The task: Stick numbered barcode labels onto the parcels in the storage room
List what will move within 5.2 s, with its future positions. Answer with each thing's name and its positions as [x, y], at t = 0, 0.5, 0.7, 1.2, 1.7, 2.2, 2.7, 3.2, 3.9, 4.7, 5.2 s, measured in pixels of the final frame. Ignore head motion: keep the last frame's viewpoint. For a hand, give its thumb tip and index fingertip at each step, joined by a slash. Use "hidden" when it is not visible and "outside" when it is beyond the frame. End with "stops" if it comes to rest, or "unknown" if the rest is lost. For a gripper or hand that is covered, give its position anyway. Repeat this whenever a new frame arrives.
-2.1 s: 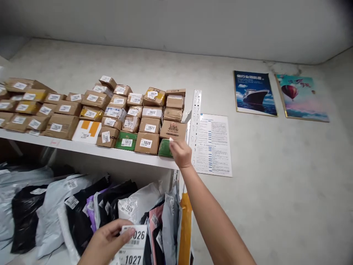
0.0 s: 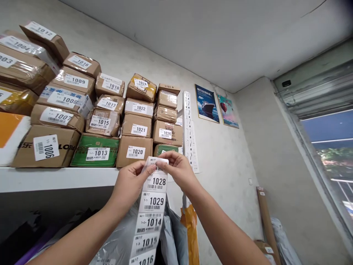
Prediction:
strip of numbered barcode labels: [151, 213] [155, 199] [166, 192] [164, 190] [159, 188] [154, 187] [153, 178] [148, 177] [162, 171] [172, 150] [170, 152]
barcode label 1027: [157, 163] [156, 151] [155, 142] [169, 114] [167, 116] stops
barcode label 1028: [156, 182] [157, 165] [160, 155] [164, 153] [161, 145] [158, 145] [167, 98] stops
barcode label 1029: [153, 202] [156, 181] [164, 168] [164, 168] [161, 160] [159, 160] [156, 138] [157, 137] [167, 125] [173, 84] [173, 85]
left hand: [157, 165]/[155, 167] [160, 152]/[155, 154] [160, 152]/[153, 159] [158, 157]/[150, 168] [157, 148]/[159, 149] [162, 145]/[159, 150] [155, 144]/[154, 148] [156, 138]/[157, 146] [165, 122]/[157, 133] [162, 88]/[164, 85] [165, 86]/[167, 77]
right hand: [155, 163]/[160, 159] [159, 152]/[162, 150] [163, 136]/[164, 137] [170, 115]/[174, 108] [159, 145]/[157, 142] [163, 142]/[165, 142] [172, 96]/[170, 96] [153, 127]/[155, 125] [171, 121]/[173, 122] [177, 80]/[176, 80] [176, 84]/[177, 77]

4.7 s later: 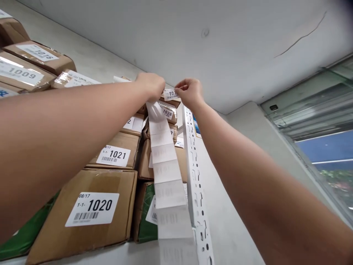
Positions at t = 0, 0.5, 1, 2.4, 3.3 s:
strip of numbered barcode labels: [168, 184] [165, 188] hidden outside hidden
flat brown cardboard box: [170, 96] [170, 96] [171, 97] [230, 103] hidden
barcode label 1029: [172, 94] [171, 96] [171, 94] [212, 113] hidden
left hand: [157, 98]/[159, 95] [160, 95]/[163, 86] unknown
right hand: [176, 90]/[175, 89] [175, 95]/[175, 88] [178, 95]/[170, 93] [226, 120]/[215, 106] unknown

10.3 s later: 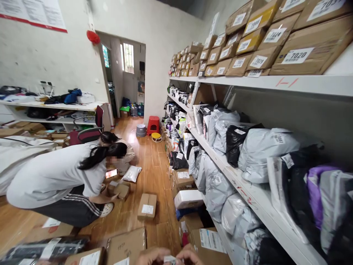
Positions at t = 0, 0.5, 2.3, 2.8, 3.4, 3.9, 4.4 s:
strip of numbered barcode labels: [162, 262] [166, 264] hidden hidden outside outside [257, 258]

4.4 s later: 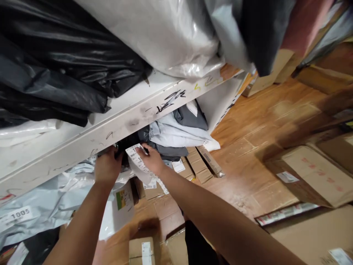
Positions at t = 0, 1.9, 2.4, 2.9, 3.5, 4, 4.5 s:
strip of numbered barcode labels: [141, 163] [146, 171] [129, 173] [143, 175] [160, 177] [158, 176] hidden
right hand: [136, 148]/[137, 146] [142, 156]/[147, 158] [127, 153]/[134, 164] unknown

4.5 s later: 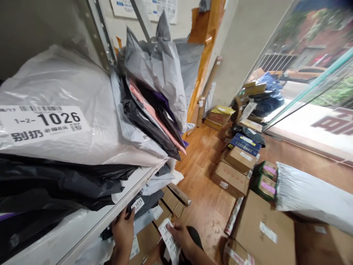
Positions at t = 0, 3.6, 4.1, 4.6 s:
strip of numbered barcode labels: hidden [146, 216] [151, 215] [158, 214]

